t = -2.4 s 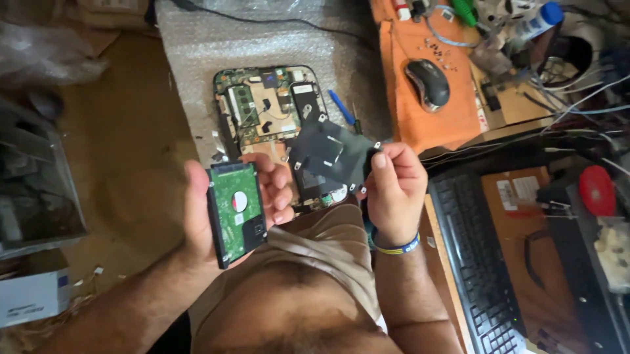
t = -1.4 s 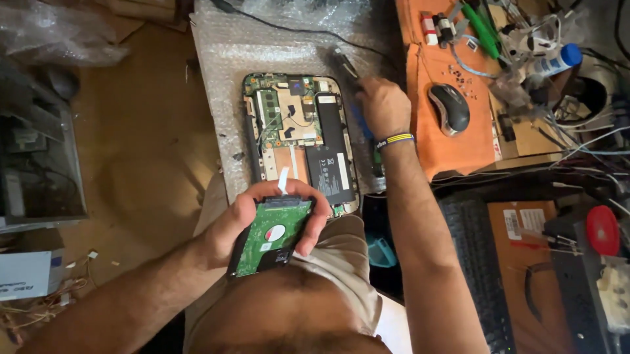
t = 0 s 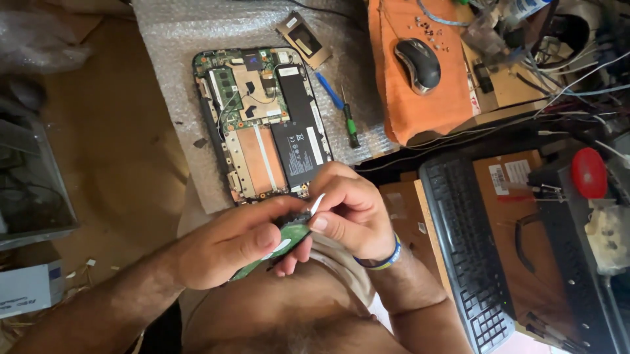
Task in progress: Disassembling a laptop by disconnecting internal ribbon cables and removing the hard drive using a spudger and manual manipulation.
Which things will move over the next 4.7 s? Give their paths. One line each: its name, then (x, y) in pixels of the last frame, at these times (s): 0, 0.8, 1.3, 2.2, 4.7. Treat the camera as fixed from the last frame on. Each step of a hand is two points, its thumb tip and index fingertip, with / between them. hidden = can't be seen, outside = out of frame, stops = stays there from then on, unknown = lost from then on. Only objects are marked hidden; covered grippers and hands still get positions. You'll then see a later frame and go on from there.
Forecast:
hard drive with green circuit board: (277, 247) (274, 261) (271, 296) (247, 256) hidden
black SATA connector with white ribbon cable: (300, 215) (309, 227) (303, 258) (336, 163) (322, 164)
left hand: (273, 234)/(316, 228) (291, 236)/(310, 251) (297, 266)/(292, 296) (247, 229)/(288, 226) (232, 59)/(217, 66)
right hand: (313, 219)/(315, 217) (310, 247)/(299, 216) (306, 260)/(303, 254) (332, 171)/(331, 166) (328, 167)/(332, 162)

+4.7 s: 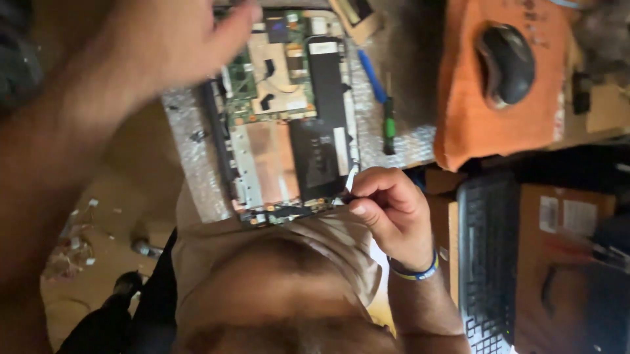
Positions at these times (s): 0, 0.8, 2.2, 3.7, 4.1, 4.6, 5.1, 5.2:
black SATA connector with white ribbon cable: (345, 196) (264, 148) (247, 128) (246, 127) (246, 126) (238, 121) stops
left hand: (244, 27)/(224, 36) (215, 142)/(207, 132) (242, 134)/(229, 124) (239, 129)/(228, 121) (236, 129)/(230, 121) (232, 126)/(220, 132) (229, 136)/(226, 128) (227, 134)/(227, 127)
right hand: (353, 203)/(359, 193) (271, 156)/(277, 143) (257, 131)/(258, 123) (257, 132)/(259, 124) (254, 132)/(256, 120) (245, 121)/(247, 109) (244, 120)/(251, 113) (245, 120)/(252, 113)

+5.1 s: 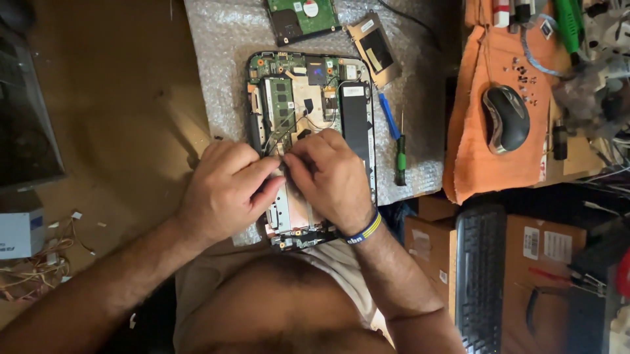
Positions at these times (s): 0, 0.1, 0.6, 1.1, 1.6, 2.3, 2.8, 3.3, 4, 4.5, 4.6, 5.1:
black SATA connector with white ribbon cable: (282, 163) (282, 162) (283, 160) (282, 159) (295, 162) stops
blue plastic spudger: (389, 115) (389, 115) (389, 115) (389, 115) (389, 115) (394, 115) (304, 147) (297, 146) (300, 147) (295, 147) (295, 148) (303, 147)
left hand: (277, 172)/(276, 165) (275, 170)/(276, 164) (274, 170)/(283, 157) (268, 173)/(281, 155) (277, 175)/(282, 153) (298, 195)/(282, 147) (301, 200)/(281, 147) (303, 200)/(282, 147) (304, 202)/(283, 149) stops
right hand: (286, 156)/(293, 150) (286, 157)/(293, 151) (286, 154)/(294, 150) (287, 155)/(296, 150) (358, 154)/(367, 145) (398, 123)/(401, 112) (306, 150)/(304, 137) (300, 149)/(298, 139) (296, 147)/(296, 141) (291, 148)/(290, 139) (291, 148)/(290, 139) (299, 147)/(299, 140)

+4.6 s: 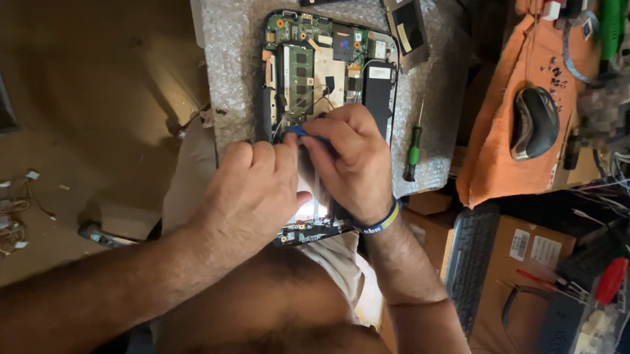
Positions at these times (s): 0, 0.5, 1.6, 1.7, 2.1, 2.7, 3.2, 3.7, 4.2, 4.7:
black SATA connector with white ribbon cable: (301, 147) (302, 145) (306, 149) (308, 149) (306, 149) (307, 149) (305, 148) (305, 148) (304, 155) (301, 165)
blue plastic spudger: (310, 135) (319, 134) (329, 134) (328, 134) (328, 134) (327, 132) (320, 131) (316, 133) (330, 169) (323, 188)
left hand: (306, 195)/(291, 133) (308, 197)/(293, 132) (306, 197)/(293, 147) (309, 192)/(297, 144) (307, 195)/(294, 142) (304, 199)/(295, 143) (305, 197)/(293, 142) (304, 195)/(293, 143) (280, 164)/(281, 165) (290, 169)/(284, 157)
right hand: (306, 135)/(307, 124) (315, 134)/(316, 126) (318, 135)/(321, 129) (319, 134)/(321, 128) (318, 134)/(320, 127) (317, 133)/(319, 123) (311, 133)/(314, 123) (309, 133)/(308, 123) (315, 166)/(321, 149) (311, 174)/(316, 157)

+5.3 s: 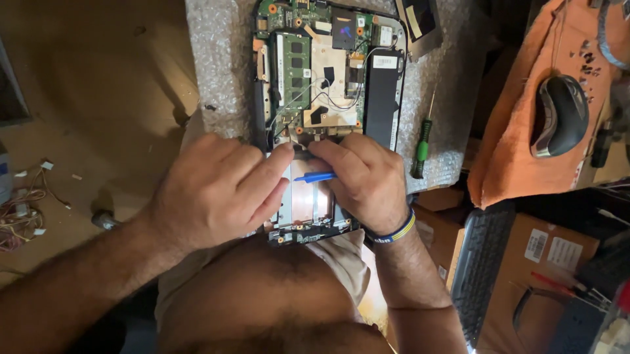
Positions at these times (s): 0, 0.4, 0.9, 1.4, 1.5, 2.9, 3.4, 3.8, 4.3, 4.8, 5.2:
blue plastic spudger: (318, 177) (314, 178) (314, 178) (314, 177) (314, 178) (310, 172) (310, 165) (310, 161) (305, 165) (310, 173) (309, 174)
left hand: (283, 172)/(285, 150) (288, 176)/(291, 142) (289, 179)/(290, 142) (290, 178)/(290, 141) (291, 179)/(291, 141) (291, 176)/(289, 137) (289, 173)/(289, 127) (276, 175)/(287, 129) (289, 163)/(270, 161) (274, 150)/(275, 157) (266, 141)/(278, 150)
right hand: (307, 165)/(316, 145) (304, 181)/(316, 144) (308, 162)/(315, 145) (310, 161)/(316, 143) (310, 164)/(316, 144) (303, 157)/(313, 140) (302, 157)/(314, 136) (299, 150)/(310, 139) (298, 153)/(306, 135) (300, 159)/(309, 139) (299, 160)/(312, 141)

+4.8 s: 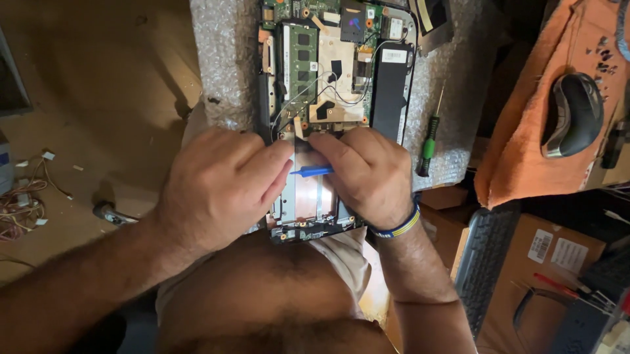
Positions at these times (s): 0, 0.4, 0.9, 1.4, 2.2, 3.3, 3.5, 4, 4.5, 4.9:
black SATA connector with white ribbon cable: (302, 146) (302, 145) (303, 142) (303, 142) (310, 140) stops
blue plastic spudger: (315, 171) (314, 172) (312, 167) (309, 164) (335, 146) (326, 125) (324, 125) (327, 122) (312, 125) (325, 122)
left hand: (279, 147)/(280, 155) (271, 138)/(283, 147) (277, 138)/(282, 150) (281, 147)/(292, 136) (285, 145)/(297, 130) stops
right hand: (306, 157)/(315, 137) (304, 158)/(318, 138) (306, 156)/(315, 132) (294, 156)/(310, 128) (348, 159)/(350, 140) (322, 129)/(330, 116) (322, 126)/(331, 117) (324, 129)/(334, 118) (311, 128)/(321, 117) (324, 127)/(331, 119)

